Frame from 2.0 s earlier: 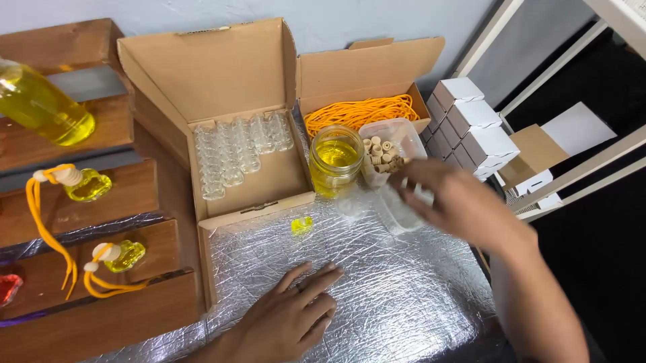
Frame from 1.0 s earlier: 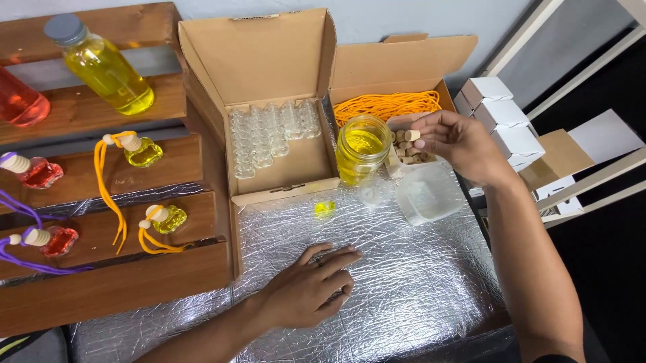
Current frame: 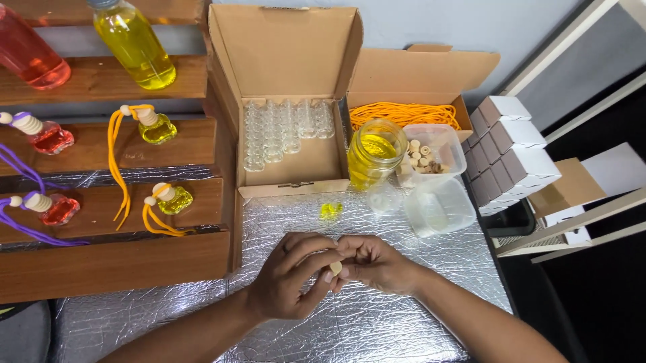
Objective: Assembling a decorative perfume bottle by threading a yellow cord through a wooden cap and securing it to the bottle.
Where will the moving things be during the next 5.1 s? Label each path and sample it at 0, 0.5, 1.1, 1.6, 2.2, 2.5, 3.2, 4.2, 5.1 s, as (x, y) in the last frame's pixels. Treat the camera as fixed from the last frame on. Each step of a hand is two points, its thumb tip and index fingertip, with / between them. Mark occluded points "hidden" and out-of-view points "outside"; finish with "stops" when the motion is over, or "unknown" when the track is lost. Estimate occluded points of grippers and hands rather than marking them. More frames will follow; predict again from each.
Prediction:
small ribbed wooden cap: (335, 268) (331, 270) (334, 261) (335, 260) (330, 257) (329, 251) (322, 252) (332, 254) (332, 254)
left hand: (330, 274)/(339, 256) (329, 279)/(332, 265) (331, 270)/(332, 253) (323, 262)/(330, 250) (328, 265)/(327, 245) (324, 257)/(327, 245) (328, 267)/(314, 254) (332, 267)/(337, 249) (333, 269)/(336, 249)
right hand: (340, 275)/(330, 266) (337, 276)/(332, 274) (338, 268)/(333, 267) (342, 259)/(338, 269) (339, 257)/(330, 254) (335, 267)/(328, 253) (349, 258)/(342, 259) (398, 124)/(386, 125) (421, 121)/(422, 124)

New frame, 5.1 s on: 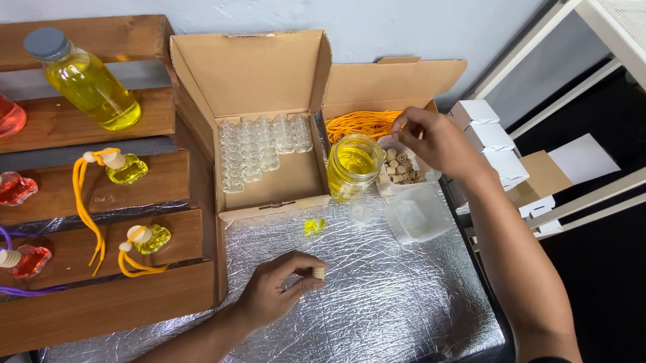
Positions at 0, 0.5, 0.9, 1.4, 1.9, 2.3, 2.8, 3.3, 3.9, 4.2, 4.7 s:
small ribbed wooden cap: (319, 273) (314, 266) (296, 248) (272, 229) (291, 242) (301, 249) (300, 249) (305, 250) (308, 256) stops
yellow-orange cord: (384, 135) (374, 215) (330, 252) (315, 357) (324, 332) (324, 335) (313, 343) stops
left hand: (321, 287)/(322, 268) (316, 278)/(317, 263) (297, 259)/(300, 246) (268, 231)/(271, 224) (294, 251)/(291, 235) (299, 255)/(302, 238) (298, 254)/(304, 240) (306, 261)/(305, 246) (309, 265)/(309, 248) stops
right hand: (395, 134)/(397, 136) (382, 272)/(362, 261) (313, 331)/(327, 324) outside (344, 266)/(348, 258) (323, 251)/(328, 247) (329, 268)/(331, 268) (330, 267)/(333, 265) (326, 263)/(328, 263) (329, 261)/(328, 260) (326, 260)/(320, 254)

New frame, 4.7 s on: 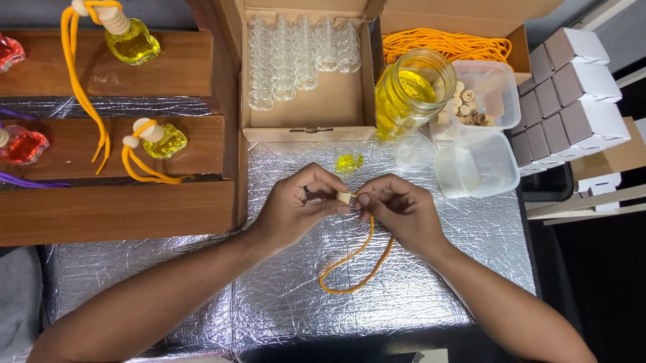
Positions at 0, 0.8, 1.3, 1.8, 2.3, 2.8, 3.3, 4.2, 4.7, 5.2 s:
small ribbed wooden cap: (343, 198) (347, 217) (346, 216) (344, 212) (348, 216) (347, 215) (345, 196) (349, 196) (354, 207) (359, 205)
yellow-orange cord: (336, 291) (339, 309) (339, 309) (339, 307) (338, 306) (338, 307) (339, 293) (343, 283) stops
left hand: (348, 208)/(345, 189) (354, 227)/(354, 208) (351, 220)/(352, 208) (348, 217)/(348, 205) (351, 220)/(353, 208) (350, 220)/(348, 208) (342, 204)/(348, 188) (340, 197)/(342, 197) (344, 205)/(345, 203) (338, 203)/(339, 202)
right hand: (362, 202)/(356, 194) (353, 211)/(344, 208) (355, 207)/(342, 204) (355, 205)/(342, 201) (355, 209)/(344, 202) (357, 205)/(347, 203) (360, 199)/(354, 185) (359, 204)/(361, 192) (355, 214)/(352, 192) (359, 209)/(355, 191)

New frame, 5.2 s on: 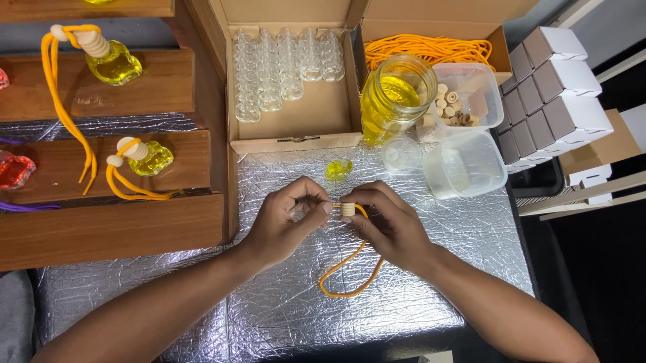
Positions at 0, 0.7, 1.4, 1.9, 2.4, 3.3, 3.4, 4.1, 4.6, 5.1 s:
small ribbed wooden cap: (348, 210) (352, 209) (354, 205) (362, 196) (356, 203) (361, 199) (361, 198) (355, 203) (353, 205) (364, 193)
yellow-orange cord: (337, 294) (345, 282) (349, 278) (358, 253) (356, 257) (361, 234) (361, 231) (366, 208) (363, 205) (375, 195)
left hand: (328, 209)/(329, 208) (319, 209)/(322, 213) (332, 213)/(342, 201) (331, 228)/(348, 195) (334, 213)/(347, 198) (327, 232)/(346, 199) (324, 234)/(347, 198) (335, 216)/(346, 204) (323, 229)/(337, 206) (316, 237)/(347, 192)
right hand: (349, 214)/(344, 196) (352, 214)/(347, 196) (354, 209)/(349, 194) (364, 199)/(357, 182) (355, 206)/(350, 190) (360, 204)/(357, 185) (362, 203)/(359, 183) (352, 211)/(349, 191) (355, 211)/(352, 193) (362, 199)/(363, 181)

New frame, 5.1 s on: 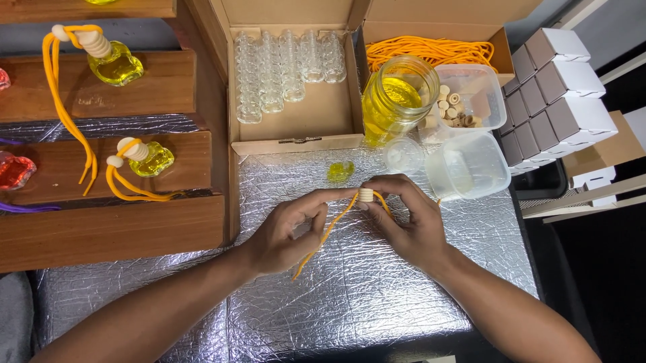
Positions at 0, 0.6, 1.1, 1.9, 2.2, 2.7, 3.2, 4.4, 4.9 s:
small ribbed wooden cap: (366, 195) (352, 209) (359, 201) (374, 192) (385, 180) (340, 228) (342, 225) (365, 188) (371, 183)
yellow-orange cord: (378, 197) (363, 208) (347, 204) (356, 207) (363, 208) (332, 248) (326, 262) (350, 241) (359, 241)
left hand: (318, 240)/(349, 194) (334, 210)/(343, 202) (326, 222)/(345, 197) (333, 220)/(369, 223) (339, 234)/(366, 253) (318, 202)/(338, 203) (337, 219)/(342, 206) (352, 246)/(347, 242) (347, 286)/(342, 283)
right hand: (365, 201)/(366, 182) (354, 215)/(350, 197) (364, 207)/(359, 190) (365, 205)/(373, 185) (376, 191)/(386, 168) (343, 233)/(340, 218) (342, 230)/(340, 217) (369, 193)/(369, 179) (370, 187)/(373, 171)

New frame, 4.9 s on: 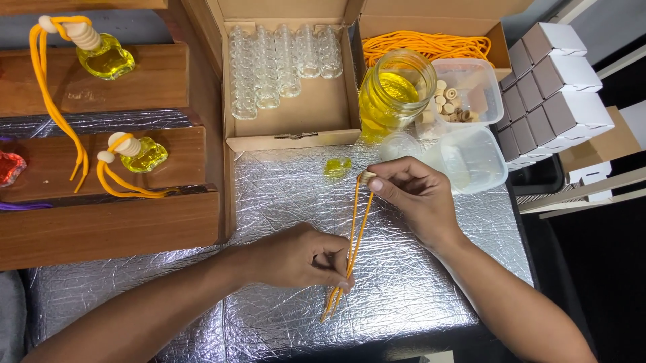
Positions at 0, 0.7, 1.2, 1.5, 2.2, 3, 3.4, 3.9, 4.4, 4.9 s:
small ribbed wooden cap: (368, 178) (356, 192) (340, 209) (334, 205) (333, 207) (333, 204) (337, 208) (337, 235) (342, 222) (353, 200)
yellow-orange cord: (356, 237) (357, 237) (353, 250) (351, 245) (350, 249) (348, 249) (351, 253) (341, 269) (343, 268) (339, 253)
left hand: (345, 282)/(340, 279) (337, 225)/(335, 226) (332, 210)/(337, 202) (334, 213)/(335, 198) (335, 215)/(331, 202) (334, 213)/(333, 200) (338, 217)/(329, 204) (333, 223)/(338, 218) (345, 221)/(342, 217) (342, 230)/(336, 228)
right hand: (368, 183)/(370, 167) (358, 196)/(356, 178) (343, 211)/(342, 202) (344, 209)/(341, 196) (343, 211)/(339, 203) (344, 211)/(338, 201) (339, 217)/(336, 205) (339, 237)/(332, 222) (346, 223)/(338, 214) (357, 200)/(349, 194)

